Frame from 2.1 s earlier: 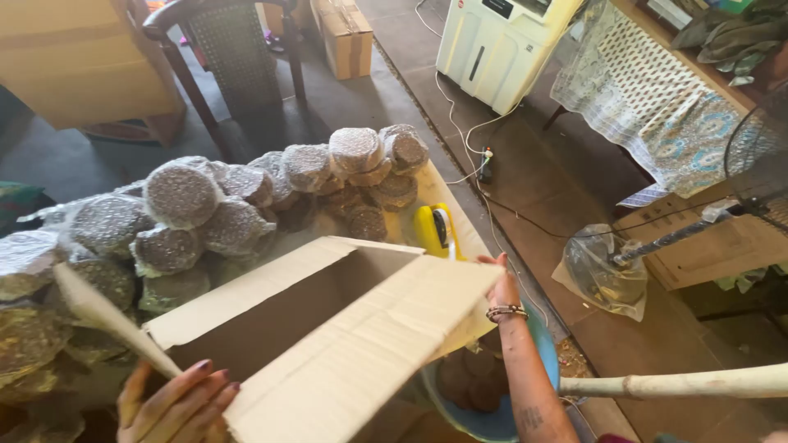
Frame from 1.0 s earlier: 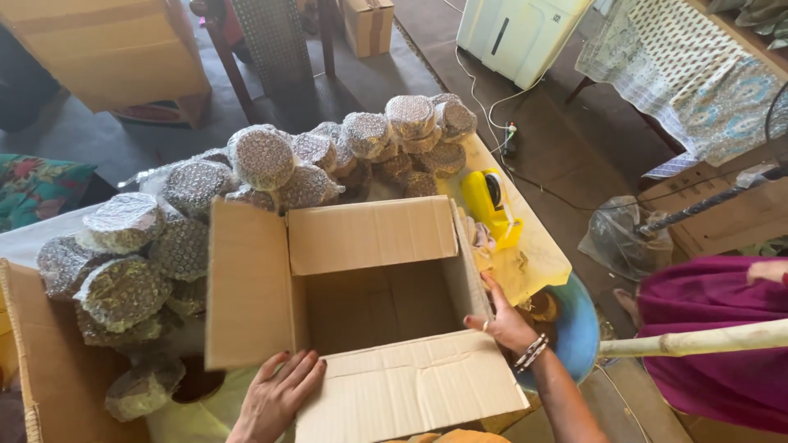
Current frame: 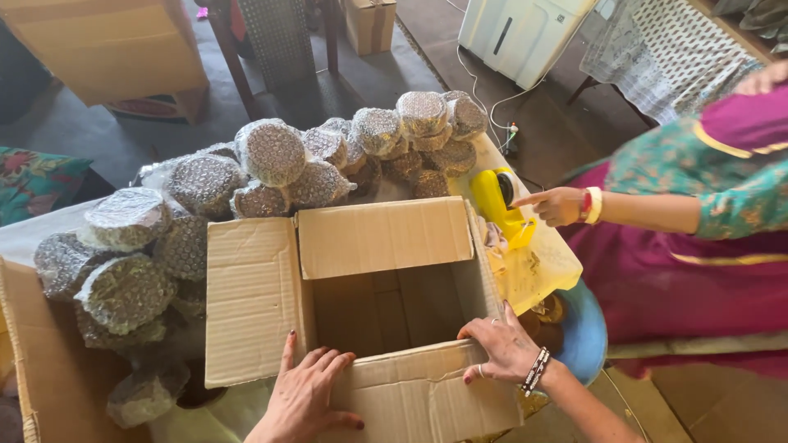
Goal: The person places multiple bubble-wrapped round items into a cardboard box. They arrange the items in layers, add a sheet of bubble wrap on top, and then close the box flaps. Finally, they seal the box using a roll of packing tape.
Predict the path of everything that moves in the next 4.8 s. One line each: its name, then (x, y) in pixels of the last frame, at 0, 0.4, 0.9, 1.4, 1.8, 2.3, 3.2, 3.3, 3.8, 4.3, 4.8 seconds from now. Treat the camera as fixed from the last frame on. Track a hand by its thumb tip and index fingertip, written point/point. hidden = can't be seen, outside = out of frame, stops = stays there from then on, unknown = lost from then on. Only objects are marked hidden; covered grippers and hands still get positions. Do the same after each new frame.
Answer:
open cardboard box: (384, 302) (383, 287) (385, 296) (388, 288) (386, 284) (385, 292) (390, 280) (390, 284) (388, 287) (390, 283) (393, 280)
bubble-wrapped round item: (428, 186) (428, 186) (428, 186) (428, 186) (428, 186) (428, 186) (428, 186) (428, 186) (428, 177) (427, 171) (390, 245)
left hand: (361, 424)/(351, 350) (355, 369)/(346, 335) (367, 292)/(386, 251) (368, 217)/(369, 173) (355, 226)/(354, 182) (291, 257)/(283, 237) (297, 260)/(291, 214) (309, 268)/(300, 214) (313, 256)/(302, 224) (317, 252)/(307, 214) (319, 248)/(309, 213)
right hand: (463, 380)/(461, 335) (456, 350)/(458, 337) (465, 349)/(465, 332) (458, 333)/(461, 310) (413, 207)/(392, 169) (399, 202)/(403, 156) (392, 207)/(392, 192) (390, 202)/(387, 188) (419, 200)/(411, 166) (431, 179)/(437, 162) (394, 233)/(379, 214)

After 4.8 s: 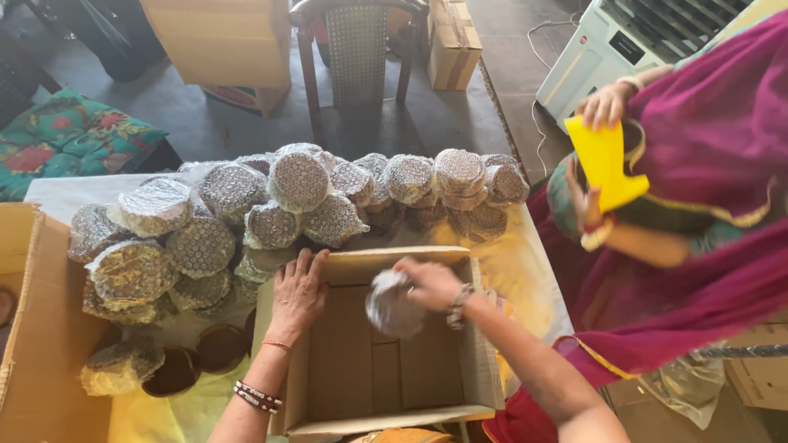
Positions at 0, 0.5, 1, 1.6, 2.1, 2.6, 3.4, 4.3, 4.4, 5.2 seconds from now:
bubble-wrapped round item: (459, 171) (459, 171) (460, 180) (414, 334) (435, 348) (430, 343) (439, 343) stops
bubble-wrapped round item: (298, 180) (298, 180) (298, 180) (298, 180) (301, 179) (343, 223) (353, 347) stops
bubble-wrapped round item: (409, 177) (409, 177) (409, 177) (409, 177) (409, 177) (409, 177) (409, 177) (381, 319) (381, 368) (398, 378)
left hand: (325, 285)/(325, 250) (325, 283)/(324, 248) (324, 285)/(324, 248) (330, 277)/(322, 249) (333, 213)/(300, 161) (363, 255)/(335, 197) (327, 326)/(334, 287) (330, 314)/(329, 291) stops
right hand: (404, 292)/(395, 267) (471, 163)/(482, 160) (476, 177)/(479, 181) (419, 316)/(411, 294) (454, 328)/(458, 299) (441, 368)/(439, 318) (421, 257)/(423, 259) (399, 344)/(376, 295) (400, 388)/(365, 342) (490, 180)/(533, 182)

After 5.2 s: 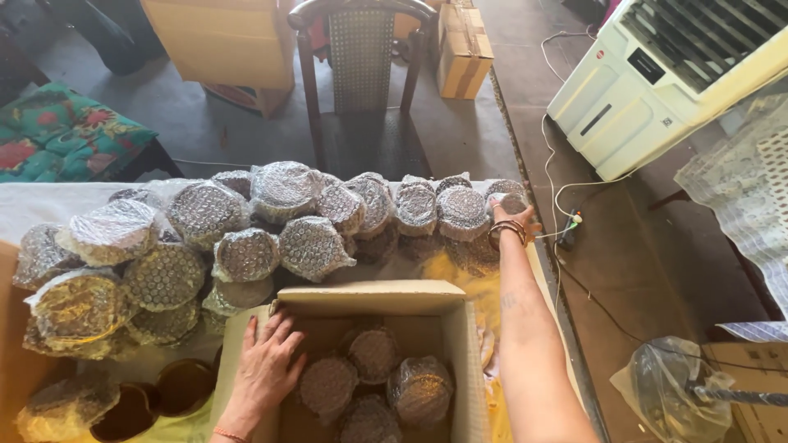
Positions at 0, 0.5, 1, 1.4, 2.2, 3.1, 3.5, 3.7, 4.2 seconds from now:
bubble-wrapped round item: (372, 352) (372, 352) (382, 354) (376, 340) (368, 344) (368, 344) (371, 345) (351, 329) (339, 320)
bubble-wrapped round item: (511, 207) (485, 260) (422, 336) (423, 324) (418, 331) (417, 330) (410, 337) (405, 337) (388, 331)
left hand: (303, 355)/(302, 329) (306, 351)/(310, 324) (391, 337)/(395, 323) (364, 325)/(361, 330) (419, 420)/(409, 348) (391, 382)/(390, 374) (369, 351)/(383, 314) (354, 340)/(355, 306) (358, 328)/(356, 297)
right hand: (490, 201)/(536, 205) (513, 247)/(493, 236) (414, 366)/(428, 309) (414, 358)/(432, 307) (407, 353)/(426, 310) (405, 359)/(427, 307) (407, 367)/(414, 317) (403, 370)/(407, 319) (391, 364)/(387, 311)

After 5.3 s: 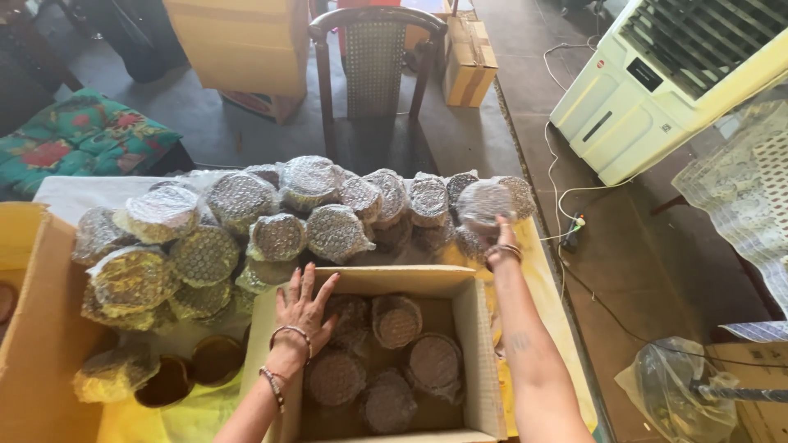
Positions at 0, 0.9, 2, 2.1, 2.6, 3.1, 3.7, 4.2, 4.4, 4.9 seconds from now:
bubble-wrapped round item: (484, 207) (423, 324) (431, 318) stops
bubble-wrapped round item: (427, 199) (427, 199) (427, 196) (433, 192) (361, 393) (369, 398) stops
large bubble-wrapped round item: (477, 241) (477, 241) (477, 241) (477, 241) (477, 241) (480, 232) (489, 239) (459, 356) (439, 387) (437, 385)
right hand: (501, 215)/(499, 219) (451, 305)/(447, 291) (417, 218)/(435, 185) (422, 211)/(446, 186) (377, 432)/(352, 379) (481, 221)/(505, 208) (495, 240)/(497, 245) (484, 353)/(464, 311) (447, 381)/(428, 345) (425, 231)/(444, 204)

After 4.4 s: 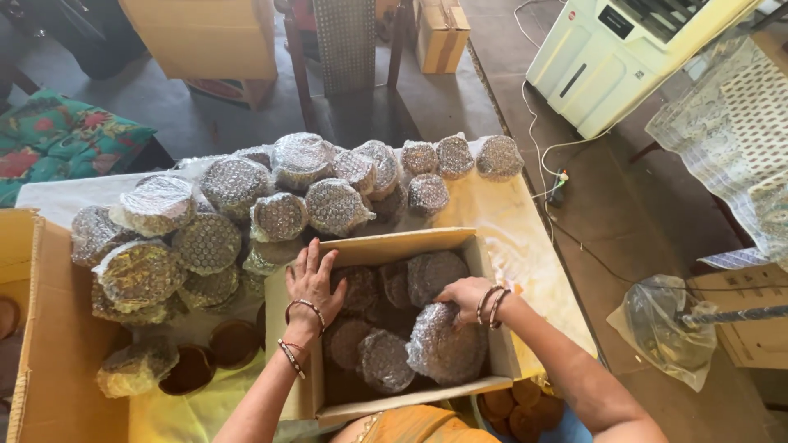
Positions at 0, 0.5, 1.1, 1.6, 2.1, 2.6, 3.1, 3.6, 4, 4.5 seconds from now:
bubble-wrapped round item: (427, 194) (425, 193) (423, 191) (356, 289) (349, 291) stops
bubble-wrapped round item: (419, 158) (419, 158) (419, 158) (419, 158) (419, 158) (416, 162) (416, 162) (385, 278) (391, 273) (391, 273)
left hand: (343, 283)/(333, 250) (342, 283)/(331, 259) (339, 281)/(329, 259) (325, 263)/(325, 246) (321, 285)/(324, 249) stops
right hand: (454, 333)/(432, 303) (417, 199)/(432, 171) (424, 192)/(433, 179) (374, 312)/(363, 281) (407, 164)/(409, 159) (409, 182)/(407, 148) (419, 173)/(427, 143) (393, 305)/(375, 263) (438, 174)/(449, 152) (434, 181)/(453, 142)

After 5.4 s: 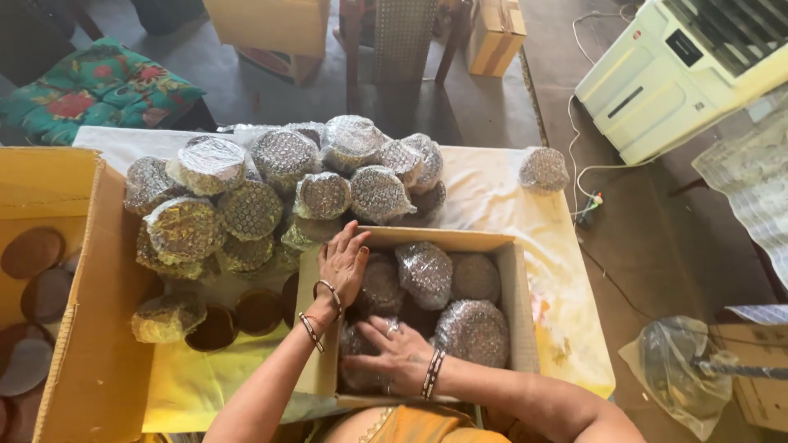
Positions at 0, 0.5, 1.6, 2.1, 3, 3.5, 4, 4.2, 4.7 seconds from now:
bubble-wrapped round item: (399, 160) (399, 160) (398, 162) (477, 227) (479, 270) (477, 266) (482, 271) stops
bubble-wrapped round item: (323, 196) (323, 196) (323, 196) (323, 196) (353, 207) (382, 272) (377, 264) (377, 276) (377, 276)
left hand: (363, 251)/(365, 233) (372, 272)/(365, 241) (364, 273)/(360, 248) (368, 270)/(364, 245) (367, 219)/(361, 186) (402, 298)/(403, 261) (404, 280)/(395, 241) (314, 235)/(314, 205) (249, 176)/(201, 138)
right hand: (393, 387)/(347, 355) (422, 288)/(414, 265) (386, 178)/(394, 153) (479, 237)/(480, 207) (482, 269)/(479, 254) (466, 267)/(467, 252) (422, 286)/(416, 257) (423, 290)/(417, 258) (422, 293)/(420, 262)

